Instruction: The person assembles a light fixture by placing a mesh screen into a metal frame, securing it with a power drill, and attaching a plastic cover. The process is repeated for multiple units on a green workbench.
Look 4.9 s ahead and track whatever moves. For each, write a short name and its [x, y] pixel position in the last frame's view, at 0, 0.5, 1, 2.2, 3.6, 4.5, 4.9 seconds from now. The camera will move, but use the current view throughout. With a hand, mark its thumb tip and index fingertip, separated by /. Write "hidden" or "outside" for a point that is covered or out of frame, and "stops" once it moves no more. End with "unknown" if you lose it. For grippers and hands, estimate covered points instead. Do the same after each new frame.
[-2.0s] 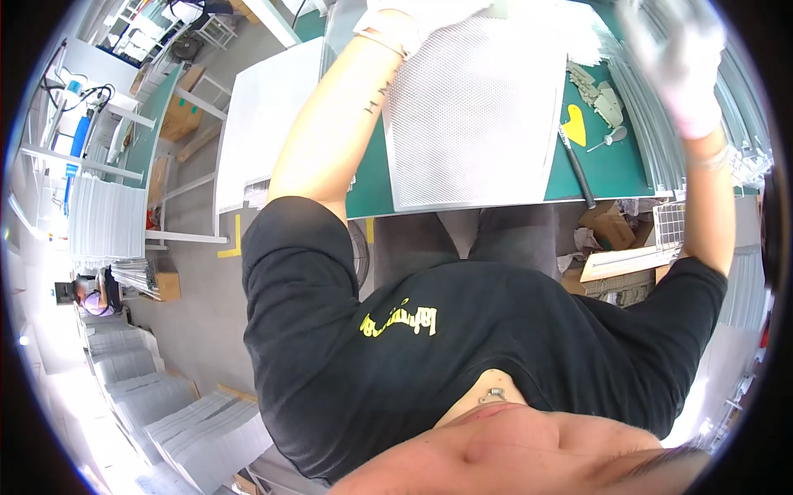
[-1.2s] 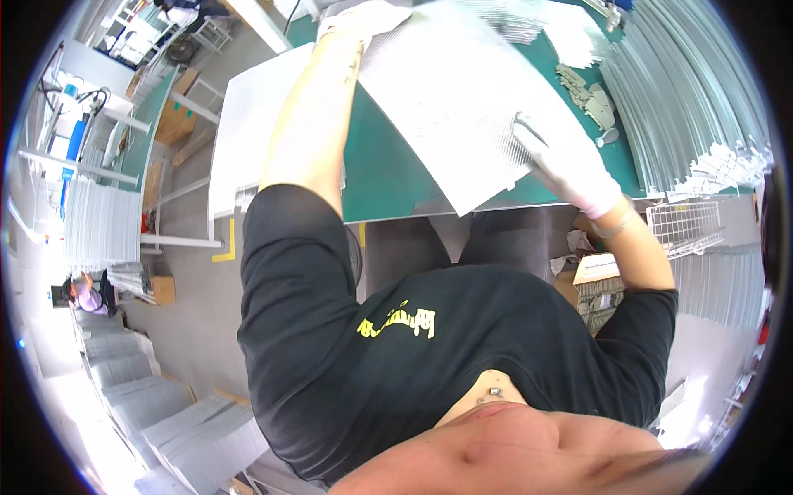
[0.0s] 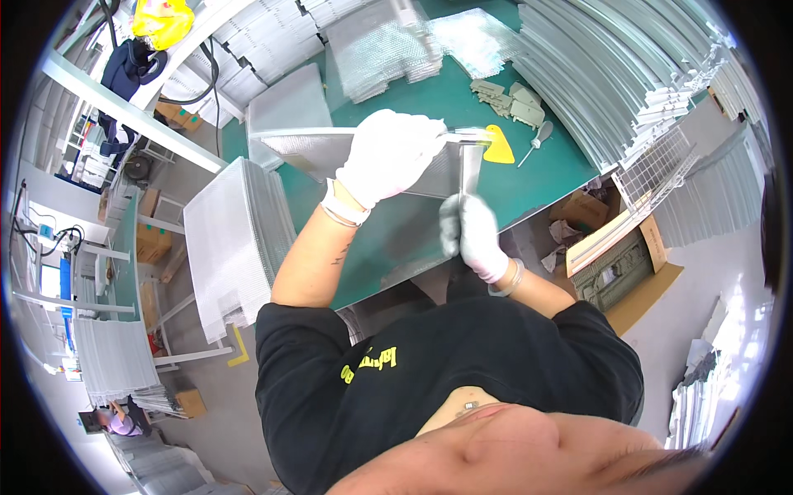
framed metal mesh panel: [353, 153] [345, 155] [343, 158] [582, 68] hidden hidden hidden
black-handled mallet: [470, 173] [468, 183] [646, 112] [483, 159] stops
notched fine mesh sheet: [223, 245] [223, 245] [223, 245] [223, 245] [366, 205] [359, 203] [376, 201]
notched thin mesh sheet: [287, 104] [287, 104] [287, 104] [287, 104] [287, 104] [270, 116] [270, 116]
left hand: [437, 142]/[437, 135] [431, 144]/[429, 137] [450, 148]/[426, 121] [268, 315]/[238, 275] [384, 242]/[360, 218] [387, 243]/[362, 220] [360, 241]/[338, 216]
right hand: [490, 192]/[467, 206] [486, 205]/[465, 218] [602, 141]/[581, 89] [705, 167]/[702, 149] [404, 183]/[382, 179] [282, 95]/[271, 78] [314, 60]/[306, 39]

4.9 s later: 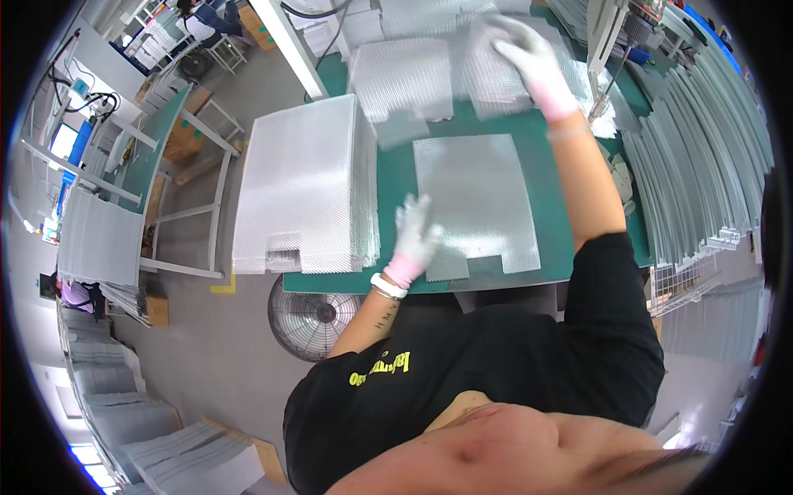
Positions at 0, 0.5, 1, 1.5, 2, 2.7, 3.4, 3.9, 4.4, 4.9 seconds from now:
notched thin mesh sheet: [428, 72] [473, 206] stops
notched shiny corrugated mesh sheet: [524, 66] [524, 66] [524, 66] [524, 66] [524, 66] [524, 62] [520, 59] [520, 59] [543, 34] [566, 55]
left hand: [444, 235]/[428, 200] [433, 247]/[404, 214] [433, 229]/[409, 200] [432, 230]/[407, 200] [442, 226]/[430, 206] stops
right hand: [500, 48]/[495, 23] [525, 240]/[527, 216] [517, 230]/[524, 205] [515, 233]/[522, 207] [567, 85]/[577, 77] [555, 85]/[571, 74] [557, 83]/[563, 79] [559, 77]/[562, 67] [593, 46]/[596, 26] [623, 60]/[631, 49]

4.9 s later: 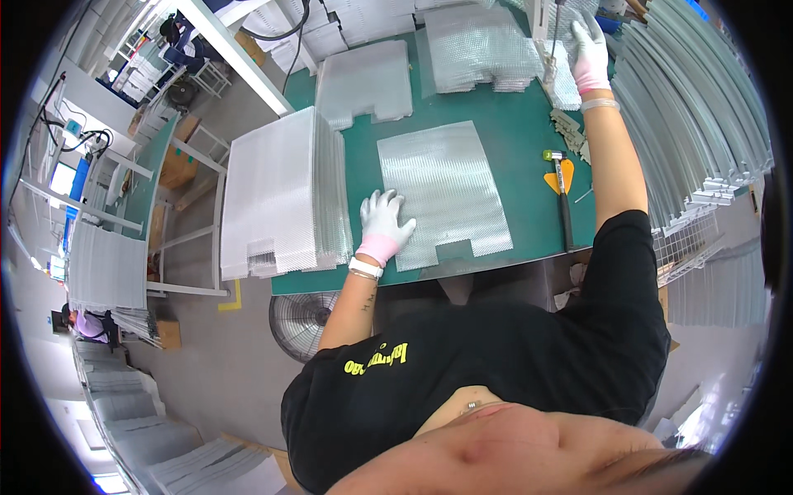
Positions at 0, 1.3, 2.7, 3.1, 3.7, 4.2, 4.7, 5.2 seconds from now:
notched shiny corrugated mesh sheet: [508, 31] [439, 194] [430, 192] [430, 192] [430, 192] hidden hidden hidden
notched thin mesh sheet: [364, 82] hidden [356, 84] [355, 69] [375, 161] [431, 183] [437, 179] [456, 162]
left hand: [412, 223]/[400, 198] [410, 229]/[379, 201] [419, 232]/[405, 208] [423, 232]/[404, 202] [381, 246]/[357, 213] [411, 226]/[373, 197] [410, 227]/[377, 200] [410, 228]/[400, 202]
right hand: [570, 23]/[577, 10] [485, 217]/[489, 187] [396, 102]/[405, 90] [375, 42]/[379, 21] [499, 211]/[498, 186] [496, 223]/[494, 203] [493, 228]/[493, 209] [552, 101]/[560, 99]

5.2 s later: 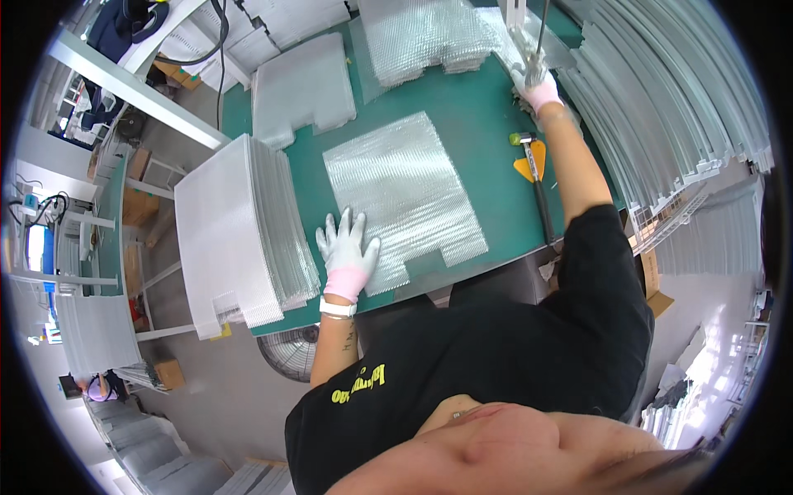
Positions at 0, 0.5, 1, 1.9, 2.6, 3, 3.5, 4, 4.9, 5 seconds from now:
notched coarse mesh sheet: [514, 35] [504, 37] [526, 35] [492, 35] [342, 122] [397, 209] [393, 198] [394, 201] [407, 221] [407, 221]
gray-green plastic latch: hidden hidden hidden hidden hidden hidden [562, 128] [562, 128] [563, 136] [522, 188]
left hand: [375, 242]/[360, 216] [373, 263]/[338, 230] [378, 270]/[354, 237] [393, 266]/[369, 235] [390, 216]/[379, 190] [384, 276]/[343, 248] [390, 249]/[350, 220] [390, 252]/[356, 225] [406, 309]/[392, 281] [415, 333]/[416, 322]
right hand: [511, 74]/[519, 70] [528, 25]/[551, 31] [533, 11]/[563, 24] [524, 0]/[544, 8] [426, 243]/[442, 185] [482, 241]/[487, 187] [460, 221]/[463, 182] [458, 227]/[460, 189] [557, 141]/[557, 125] [528, 202]/[525, 185]

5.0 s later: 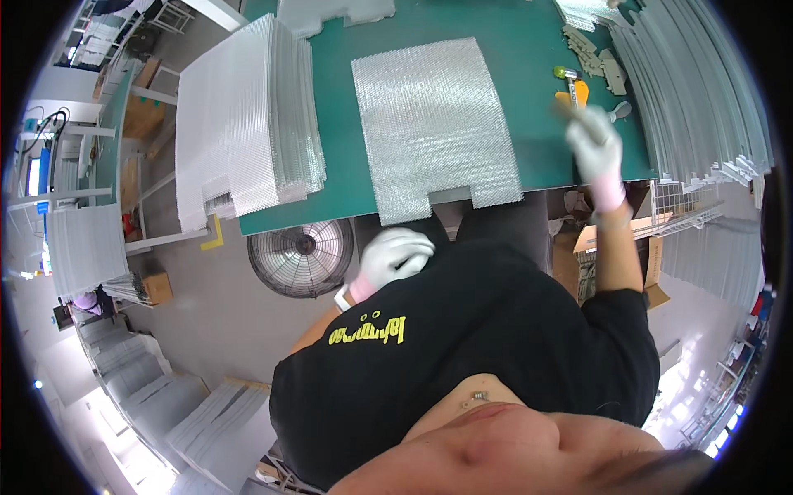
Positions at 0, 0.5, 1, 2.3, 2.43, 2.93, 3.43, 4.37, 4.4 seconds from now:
notched coarse mesh sheet: [435, 124] [437, 125] [436, 132] [444, 127] [455, 140] [461, 154] [463, 152] [457, 99] [457, 99]
gray-green plastic latch: [570, 114] [454, 219] [450, 217] [455, 209] [488, 221] [495, 227] [492, 227] [457, 156] [457, 156]
left hand: [423, 249]/[426, 237] [423, 206]/[430, 204] [427, 214]/[437, 215] [461, 175]/[473, 137] [483, 194]/[497, 155] [496, 207]/[504, 169] [491, 208]/[500, 170] [474, 173]/[492, 141] [487, 191]/[506, 161]
right hand: [568, 136]/[568, 118] [458, 214]/[449, 217] [451, 209]/[446, 208] [466, 202]/[451, 207] [502, 210]/[486, 206] [510, 210]/[498, 205] [506, 200]/[494, 203] [603, 218]/[613, 222] [602, 228]/[609, 234]

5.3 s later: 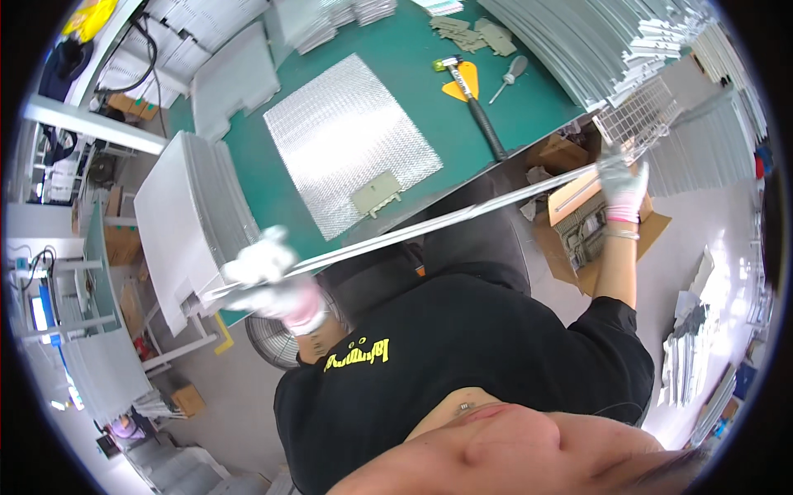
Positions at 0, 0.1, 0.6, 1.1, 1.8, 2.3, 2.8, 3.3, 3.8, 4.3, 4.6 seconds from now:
notched coarse mesh sheet: [349, 142] [349, 142] [349, 142] [361, 158] [346, 122] [350, 122] [343, 139] [317, 154] [277, 178] [255, 142] [294, 154]
gray-green plastic latch: [375, 193] [375, 193] [375, 193] [363, 221] [359, 167] [361, 167] [370, 176] [358, 189] [357, 221] [343, 224] [354, 223]
long bendable metal frame strip: [440, 223] [437, 247] [472, 233] [457, 186] [462, 200] [468, 211] [482, 216] [470, 229] [455, 247] [447, 234] [454, 227]
left hand: [234, 303]/[274, 279] [201, 317]/[238, 294] [320, 234]/[314, 215] [406, 204]/[426, 191] [410, 140]/[418, 134] [417, 140]/[428, 137] [422, 177]/[433, 162] [301, 239]/[287, 207] [300, 304]/[243, 279] [276, 297]/[274, 286] [283, 290]/[279, 280]
right hand: [644, 158]/[624, 145] [668, 157]/[651, 142] [459, 68]/[449, 81] [459, 214]/[456, 179] [462, 200]/[453, 171] [467, 216]/[458, 183] [416, 141]/[417, 136] [402, 150]/[405, 149] [399, 168]/[395, 161] [395, 179]/[376, 141] [416, 185]/[395, 141]

